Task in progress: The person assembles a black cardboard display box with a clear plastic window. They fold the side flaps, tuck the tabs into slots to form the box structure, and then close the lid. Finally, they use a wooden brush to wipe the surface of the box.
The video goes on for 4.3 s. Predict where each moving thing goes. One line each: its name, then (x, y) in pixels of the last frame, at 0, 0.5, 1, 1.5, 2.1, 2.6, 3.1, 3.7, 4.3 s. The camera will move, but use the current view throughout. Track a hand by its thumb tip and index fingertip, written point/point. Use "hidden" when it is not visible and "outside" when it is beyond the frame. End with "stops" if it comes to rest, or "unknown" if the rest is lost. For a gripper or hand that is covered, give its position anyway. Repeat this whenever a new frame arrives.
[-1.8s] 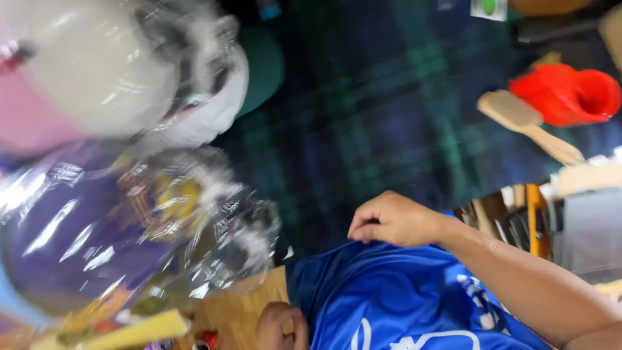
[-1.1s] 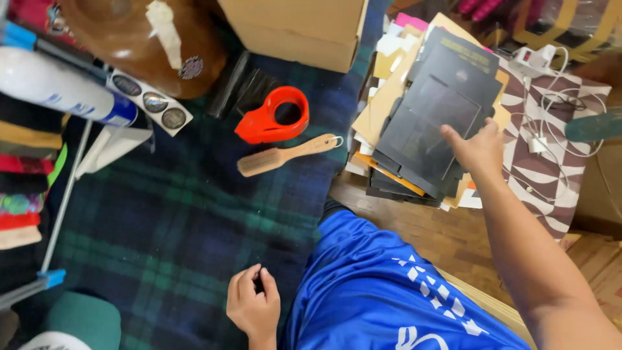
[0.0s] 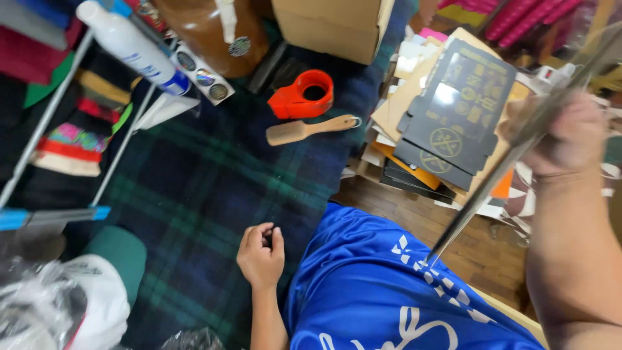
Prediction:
black cardboard display box with clear window: (530, 136) (206, 228) (173, 251) (110, 278) (156, 246) (174, 244) (171, 247) (182, 262) (176, 250)
left hand: (273, 229)/(272, 226) (232, 268)/(204, 266) (212, 289)/(168, 287) (31, 315)/(10, 308) (167, 228)/(160, 230) (183, 217)/(172, 239) (153, 256)/(144, 281) (178, 258)/(143, 267) (119, 253)/(127, 253)
right hand: (548, 118)/(555, 125) (244, 201)/(237, 171) (243, 185)/(229, 170) (242, 267)/(229, 209) (258, 276)/(228, 223) (268, 158)/(233, 126) (205, 170)/(190, 167) (203, 182)/(177, 199) (189, 174)/(172, 173)

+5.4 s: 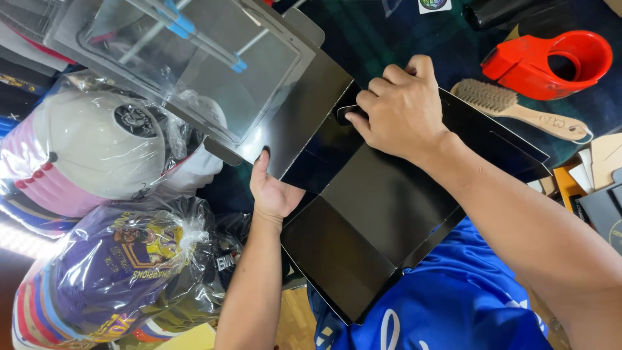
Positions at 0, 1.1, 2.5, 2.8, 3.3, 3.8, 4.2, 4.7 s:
black cardboard display box with clear window: (335, 156) (345, 139) (345, 132) (350, 132) (345, 145) (356, 156) (362, 146) (349, 143)
left hand: (266, 152)/(289, 135) (295, 129)/(277, 142) (296, 107)/(282, 94) (284, 109)/(271, 121) (313, 182)/(318, 175) (324, 189)/(336, 199) (329, 175)/(335, 172) (301, 166)/(310, 171)
right hand: (346, 108)/(372, 104) (362, 107)/(377, 98) (277, 254)/(290, 214) (298, 211)/(284, 181) (365, 220)/(353, 194) (381, 216)/(376, 223) (380, 206)/(374, 165) (315, 176)/(326, 160)

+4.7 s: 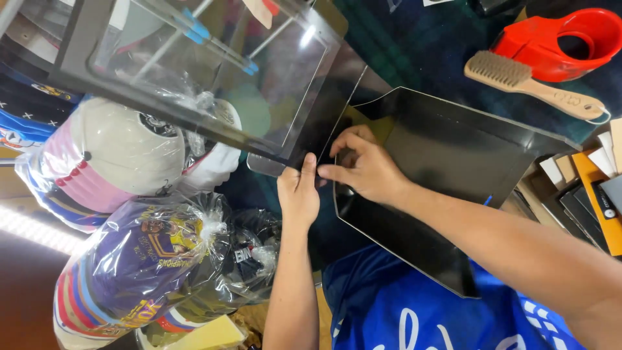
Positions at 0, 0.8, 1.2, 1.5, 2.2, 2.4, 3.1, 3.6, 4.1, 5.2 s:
black cardboard display box with clear window: (355, 136) (349, 136) (351, 135) (353, 137) (379, 142) (380, 144) (379, 150) (371, 148) (373, 149) (367, 137)
left hand: (310, 160)/(319, 166) (299, 146)/(307, 144) (297, 145)/(305, 142) (298, 144)/(306, 144) (335, 178)/(336, 166) (344, 162)/(337, 147) (334, 176)/(330, 160) (326, 166)/(324, 148) (332, 173)/(333, 155) (347, 163)/(337, 148)
right hand: (323, 168)/(333, 153) (349, 176)/(349, 167) (349, 185)/(341, 160) (340, 197)/(338, 190) (356, 192)/(362, 156) (344, 196)/(364, 160) (349, 190)/(367, 160) (351, 189)/(359, 157) (351, 180)/(363, 156) (365, 160)/(359, 160)

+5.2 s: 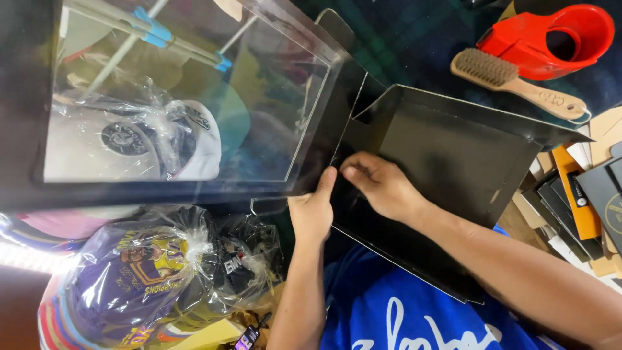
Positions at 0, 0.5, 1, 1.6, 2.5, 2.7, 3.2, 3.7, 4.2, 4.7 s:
black cardboard display box with clear window: (350, 146) (367, 150) (354, 136) (364, 150) (357, 154) (357, 155) (367, 160) (370, 180) (375, 209) (398, 214)
left hand: (330, 175)/(319, 159) (351, 166)/(337, 147) (326, 143)/(318, 132) (319, 130)/(297, 139) (311, 125)/(311, 141) (315, 141)/(327, 144) (320, 133)/(320, 142) (328, 157)/(322, 154) (346, 185)/(341, 185) (358, 202)/(348, 202)
right hand: (349, 170)/(342, 168) (357, 165)/(360, 169) (427, 92)/(491, 37) (380, 113)/(377, 103) (382, 114)/(373, 96) (386, 116)/(385, 109) (383, 115)/(375, 104) (389, 123)/(388, 116) (381, 146)/(382, 142) (404, 138)/(405, 138)

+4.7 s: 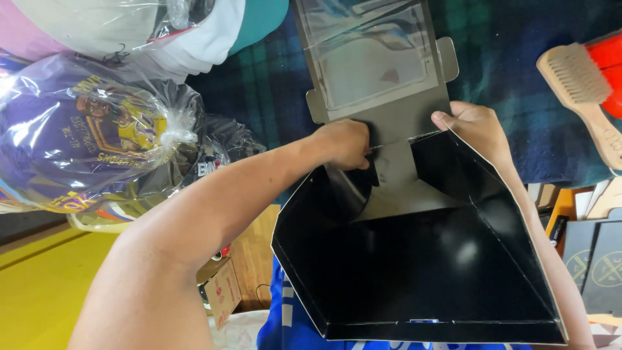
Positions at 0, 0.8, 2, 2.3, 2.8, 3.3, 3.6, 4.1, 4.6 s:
black cardboard display box with clear window: (398, 190) (396, 188) (450, 149) (463, 163) (448, 94) (450, 54) (437, 56) (442, 58) (449, 37)
left hand: (368, 162)/(357, 158) (370, 162)/(355, 153) (345, 88)/(353, 61) (379, 116)/(370, 92) (355, 110)/(356, 89) (290, 158)/(298, 107) (298, 139)/(301, 104) (338, 156)/(328, 107) (344, 85)/(311, 67)
right hand: (444, 116)/(441, 117) (437, 115)/(436, 117) outside/(560, 77) (561, 239)/(566, 169) outside (468, 122)/(469, 99) (411, 127)/(425, 115) (378, 79)/outside (475, 28)/outside

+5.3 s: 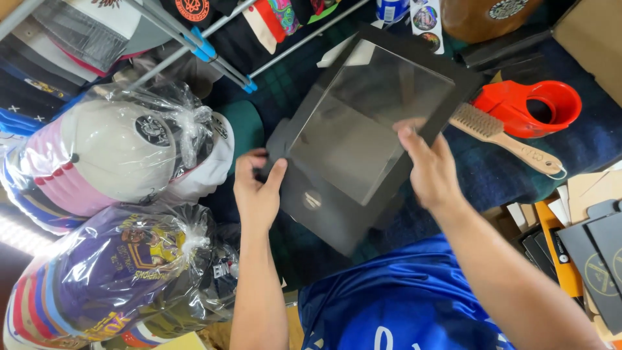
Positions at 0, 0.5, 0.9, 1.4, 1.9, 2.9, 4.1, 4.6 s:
black cardboard display box with clear window: (360, 136) (328, 138) (333, 134) (364, 115) (369, 150) (343, 135) (352, 164) (361, 163)
left hand: (285, 161)/(267, 168) (235, 204)/(255, 186) (251, 207)/(238, 181) (265, 152)/(243, 138) (306, 194)/(285, 166) (262, 168)/(239, 156) (278, 164)/(247, 151) (280, 178)/(252, 159)
right hand: (406, 126)/(395, 124) (374, 109)/(370, 124) (383, 118)/(380, 127) (400, 132)/(395, 131) (393, 219)/(388, 202) (316, 68)/(318, 54) (354, 89)/(347, 77) (353, 93)/(354, 74)

